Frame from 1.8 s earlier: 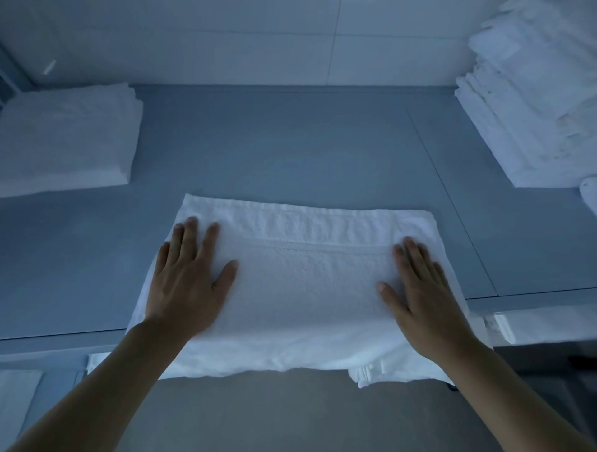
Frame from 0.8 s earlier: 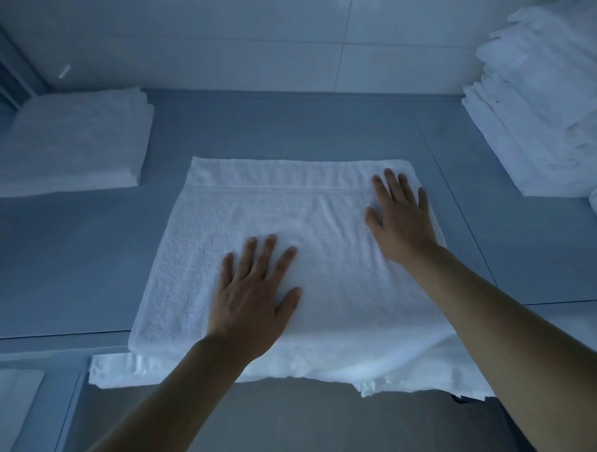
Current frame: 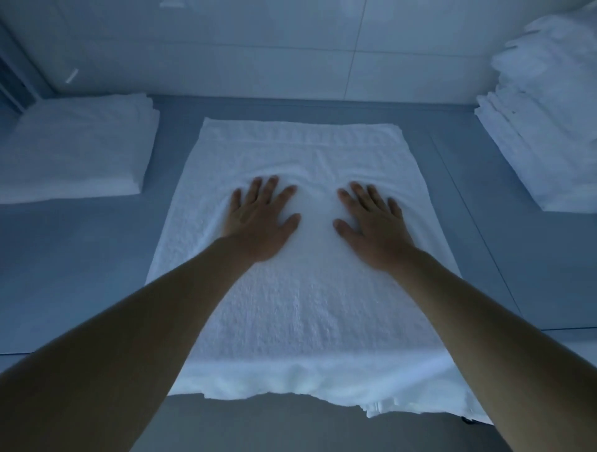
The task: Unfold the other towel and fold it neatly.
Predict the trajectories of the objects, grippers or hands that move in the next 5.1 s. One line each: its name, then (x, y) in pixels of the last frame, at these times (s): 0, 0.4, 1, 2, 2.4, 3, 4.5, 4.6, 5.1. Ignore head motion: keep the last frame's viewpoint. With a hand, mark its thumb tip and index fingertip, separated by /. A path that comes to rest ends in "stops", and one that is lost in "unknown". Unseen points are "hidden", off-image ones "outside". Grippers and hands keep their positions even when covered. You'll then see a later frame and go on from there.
white terry towel: (306, 247) (301, 240) (300, 244) (312, 243) (310, 241) (316, 236) hidden hidden hidden
left hand: (296, 213)/(289, 184) (269, 249)/(262, 218) (258, 274)/(248, 238) (298, 340)/(292, 293) (269, 350)/(255, 294) (201, 362)/(204, 312) unknown
right hand: (338, 218)/(344, 188) (337, 209)/(342, 178) (377, 274)/(376, 240) (318, 331)/(312, 279) (383, 356)/(384, 290) (431, 353)/(422, 303) unknown

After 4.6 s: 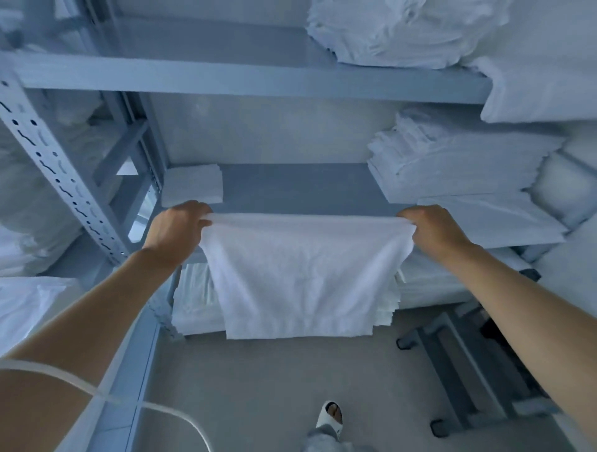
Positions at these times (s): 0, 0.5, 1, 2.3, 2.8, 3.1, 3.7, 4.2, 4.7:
white terry towel: (306, 273) (340, 269) (349, 240) (293, 220) (297, 235) (297, 232) (296, 226) (295, 222) (293, 221)
left hand: (206, 218)/(207, 217) (249, 224)/(250, 220) (271, 221)/(272, 219) (233, 201)/(234, 200) (289, 239)/(284, 227) (289, 239)/(284, 226) (287, 230)/(283, 211) (286, 233)/(283, 222) (277, 241)/(276, 226)
right hand: (418, 235)/(411, 237) (446, 235)/(424, 231) (423, 229)/(411, 226) (351, 197)/(347, 197) (348, 210)/(349, 210) (319, 239)/(317, 229) (315, 223)/(314, 213) (316, 216)/(315, 207) (325, 237)/(323, 227)

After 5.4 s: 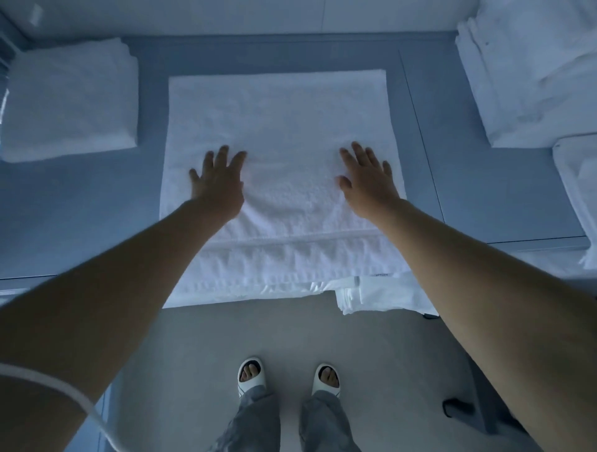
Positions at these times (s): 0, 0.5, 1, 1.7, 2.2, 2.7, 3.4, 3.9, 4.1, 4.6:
white terry towel: (282, 177) (285, 170) (285, 150) (284, 148) (280, 156) (285, 154) (290, 172) (291, 172) (286, 181) (278, 193)
left hand: (241, 183)/(244, 153) (232, 246)/(234, 216) (272, 240)/(280, 226) (249, 236)/(256, 237) (206, 242)/(212, 235) (227, 242)/(232, 240) (189, 274)/(200, 275) (195, 256)/(205, 251) (179, 264)/(191, 264) (258, 179)/(255, 161)
right hand: (342, 177)/(345, 152) (351, 227)/(347, 200) (317, 239)/(310, 222) (384, 231)/(369, 217) (394, 253)/(385, 249) (411, 219)/(401, 216) (411, 274)/(395, 260) (325, 219)/(329, 189) (323, 220)/(329, 187) (313, 174)/(317, 144)

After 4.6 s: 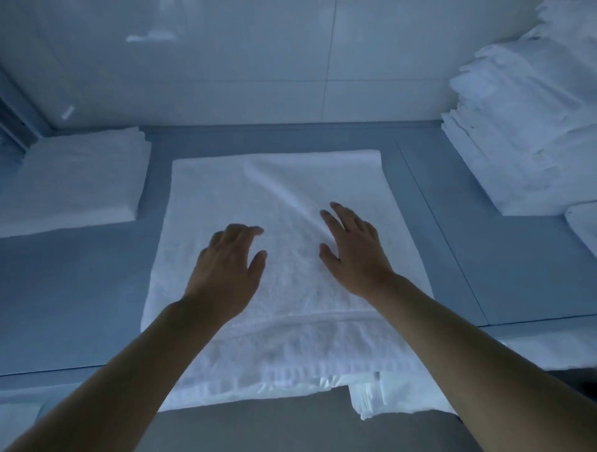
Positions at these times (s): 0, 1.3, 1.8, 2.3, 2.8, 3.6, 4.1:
white terry towel: (285, 266) (276, 273) (273, 273) (273, 273) (276, 274) (279, 280) (273, 285)
left hand: (263, 249)/(259, 231) (232, 224)/(217, 201) (230, 228)/(215, 202) (231, 229)/(216, 202) (196, 222)/(190, 198) (237, 274)/(223, 242) (241, 283)/(233, 249)
right hand: (321, 244)/(325, 213) (321, 244)/(336, 210) (284, 210)/(287, 184) (271, 210)/(273, 185) (268, 220)/(271, 193) (272, 246)/(275, 212) (338, 276)/(335, 243)

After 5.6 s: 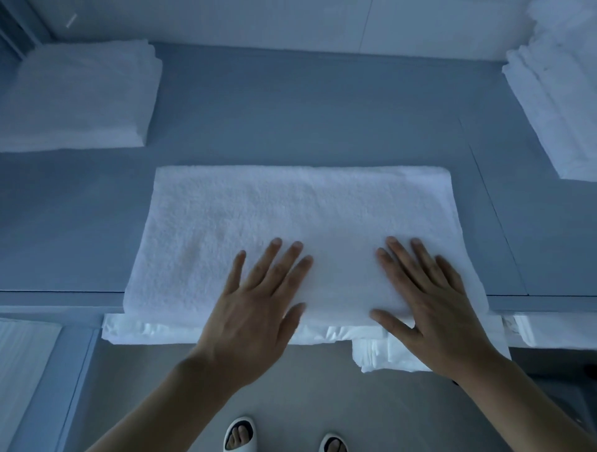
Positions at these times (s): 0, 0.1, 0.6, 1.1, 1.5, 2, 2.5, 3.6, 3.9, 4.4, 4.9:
white terry towel: (304, 242) (304, 242) (309, 245) (313, 245) (312, 262) (374, 375) (330, 262) (321, 199) (320, 205) (316, 235) (319, 236)
left hand: (296, 300)/(300, 257) (312, 311)/(307, 262) (309, 313)/(304, 261) (241, 312)/(226, 250) (170, 317)/(210, 284) (130, 372)/(146, 346) (97, 156)/(143, 113) (264, 203)/(265, 173) (332, 271)/(331, 228) (321, 307)/(329, 264) (216, 298)/(257, 252)
right hand: (377, 306)/(385, 252) (377, 309)/(386, 253) (361, 312)/(364, 251) (380, 316)/(383, 251) (431, 329)/(406, 287) outside/(581, 344) (528, 180)/(499, 154) (369, 209)/(369, 178) (374, 224)/(363, 203) (360, 308)/(356, 248) (451, 319)/(411, 271)

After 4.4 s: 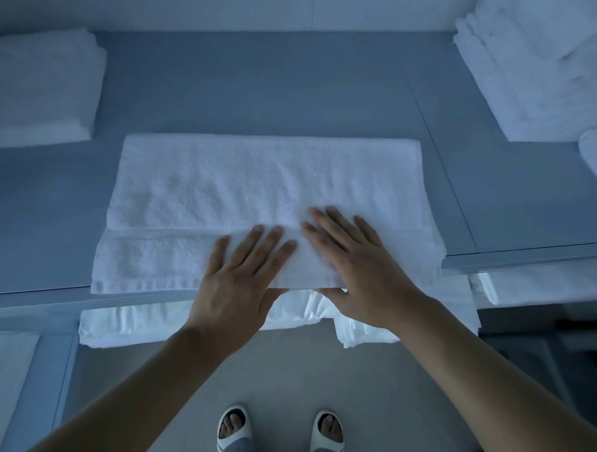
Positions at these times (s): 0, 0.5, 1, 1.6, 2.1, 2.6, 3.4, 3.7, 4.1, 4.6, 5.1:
white terry towel: (271, 212) (273, 214) (280, 177) (273, 198) (274, 161) (272, 194) (282, 197) (279, 201) (285, 208) (282, 205) (270, 208)
left hand: (280, 283)/(286, 241) (174, 285)/(213, 235) (96, 142)/(129, 75) (122, 276)/(175, 219) (73, 150)/(115, 87) (140, 237)/(166, 193) (219, 164)/(228, 138) (220, 161)/(204, 134) (235, 169)/(223, 154) (228, 153)/(190, 129) (289, 184)/(283, 145)
right hand: (320, 281)/(310, 222) (407, 282)/(366, 240) (460, 146)/(439, 92) (433, 268)/(388, 220) (464, 159)/(433, 104) (414, 263)/(387, 213) (336, 165)/(349, 134) (339, 171)/(350, 139) (339, 177)/(349, 143) (339, 177)/(350, 144) (347, 174)/(359, 138)

